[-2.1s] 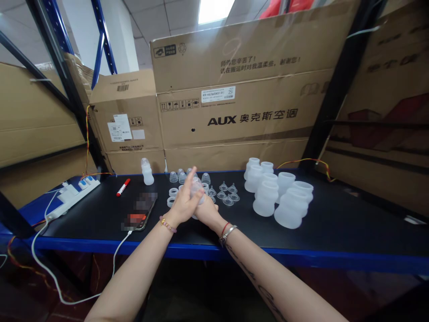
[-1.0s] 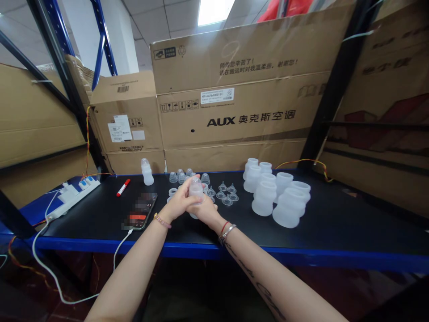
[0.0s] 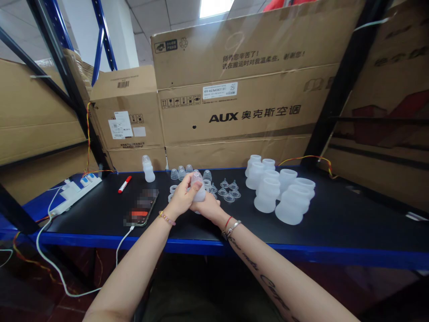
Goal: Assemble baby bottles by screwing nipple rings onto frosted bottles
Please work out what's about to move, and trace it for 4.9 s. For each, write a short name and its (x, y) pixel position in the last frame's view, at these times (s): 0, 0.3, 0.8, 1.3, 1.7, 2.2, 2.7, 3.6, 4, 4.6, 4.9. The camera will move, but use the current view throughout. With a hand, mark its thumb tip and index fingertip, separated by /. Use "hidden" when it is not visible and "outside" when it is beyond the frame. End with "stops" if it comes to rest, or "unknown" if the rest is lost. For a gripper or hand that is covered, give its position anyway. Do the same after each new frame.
assembled baby bottle with cap: (197, 191) (199, 191) (197, 191) (159, 166) (155, 170) stops
translucent screw ring: hidden hidden hidden (183, 194) (183, 194) (183, 194) hidden hidden (184, 190) (201, 194) (206, 201)
clear silicone nipple: hidden hidden hidden (212, 195) (212, 195) (212, 195) (212, 195) (216, 207) (213, 205) (208, 196) (207, 200)
left hand: (200, 181)/(200, 175) (203, 184)/(201, 176) (207, 194)/(200, 177) (166, 163)/(155, 157) (164, 169)/(151, 162) (179, 178)/(169, 167) (204, 197)/(206, 187) (198, 183)/(198, 184) (185, 191)/(184, 194) (203, 192)/(202, 197) (209, 194)/(206, 199)
right hand: (191, 205)/(192, 202) (194, 207)/(194, 205) (189, 205)/(191, 201) (211, 213)/(213, 214) (211, 216)/(212, 217) (210, 216)/(212, 220) (213, 211)/(216, 200) (215, 209)/(216, 210) (209, 206)/(212, 208) (212, 189)/(206, 197) (210, 187)/(204, 199)

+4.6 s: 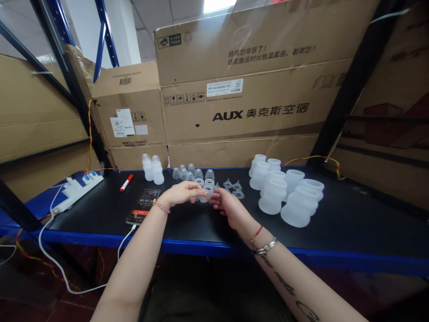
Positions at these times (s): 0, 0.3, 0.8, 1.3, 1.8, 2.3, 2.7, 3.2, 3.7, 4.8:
translucent screw ring: (204, 194) (209, 201) (210, 202) (211, 197) (213, 198) (210, 195) (205, 191) stops
left hand: (206, 192)/(204, 197) (212, 194)/(209, 200) (215, 191)/(207, 192) (211, 181)/(215, 186) (217, 195)/(221, 197) (210, 192)/(210, 191) (208, 187)/(206, 191) (209, 186)/(206, 189) (207, 192)/(209, 190) (205, 188)/(208, 187)
right hand: (215, 189)/(209, 197) (213, 187)/(206, 200) (213, 190)/(209, 200) (212, 187)/(211, 195) (213, 188)/(211, 192) (215, 189)/(210, 191) (207, 187)/(206, 193) (205, 190)/(208, 198) (207, 194)/(209, 199) (210, 189)/(207, 196)

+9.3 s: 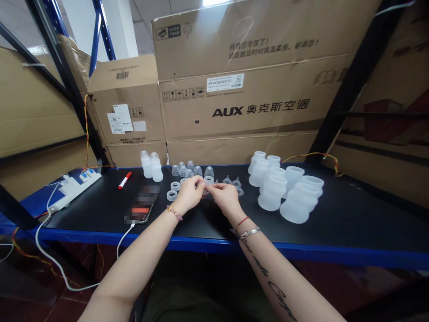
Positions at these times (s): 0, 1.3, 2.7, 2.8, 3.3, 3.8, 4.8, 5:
translucent screw ring: (202, 187) (207, 184) (216, 214) (216, 214) (210, 196) (210, 191) (201, 184) (201, 184)
clear silicone nipple: (204, 187) (209, 184) (210, 213) (210, 213) (214, 199) (213, 195) (205, 185) (204, 185)
left hand: (203, 183)/(206, 185) (210, 184)/(208, 181) (200, 173)/(201, 175) (212, 187)/(211, 181) (214, 207)/(215, 190) (213, 199)/(216, 184) (199, 178)/(207, 179) (200, 178)/(207, 179)
right hand: (205, 185)/(206, 191) (212, 184)/(209, 191) (218, 184)/(220, 197) (224, 183)/(221, 196) (217, 196)/(216, 201) (214, 193)/(215, 201) (263, 188)/(265, 190) (298, 188)/(330, 188)

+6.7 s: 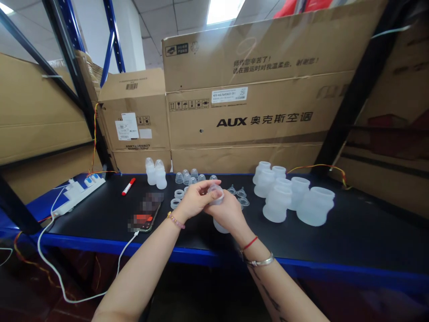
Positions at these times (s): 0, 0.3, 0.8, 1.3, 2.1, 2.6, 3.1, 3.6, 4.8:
frosted bottle body: (221, 215) (219, 209) (219, 208) (216, 208) (210, 209) (210, 209) (210, 209) hidden (211, 219)
left hand: (222, 192)/(222, 183) (222, 193)/(223, 183) (222, 194)/(223, 183) (217, 189)/(221, 184) (218, 190)/(216, 176) (215, 188)/(218, 176) (218, 193)/(214, 175) (225, 199)/(217, 197) (223, 207)/(217, 199)

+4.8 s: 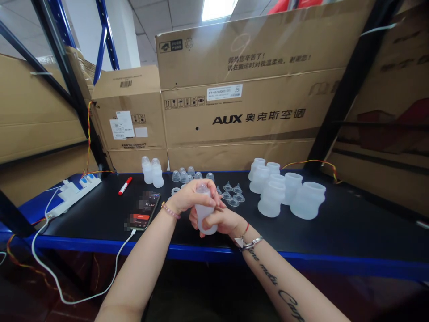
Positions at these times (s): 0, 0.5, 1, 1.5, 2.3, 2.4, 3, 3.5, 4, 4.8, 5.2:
translucent screw ring: (203, 191) (203, 186) (205, 193) (206, 186) (209, 182) stops
clear silicone nipple: (202, 186) (201, 178) (204, 186) (205, 176) (207, 174) stops
frosted bottle body: (206, 216) (206, 203) (207, 214) (207, 202) (212, 198) stops
clear dome cap: (189, 179) (189, 179) (189, 179) hidden hidden hidden (188, 177) (198, 167) (209, 170) (211, 175) (210, 175)
left hand: (218, 204)/(212, 195) (215, 181)/(211, 182) (217, 205)/(215, 197) (210, 180)/(214, 178) unknown
right hand: (203, 227)/(197, 218) (196, 209)/(195, 201) (202, 224)/(198, 216) (198, 209)/(197, 202) (202, 203)/(205, 199) stops

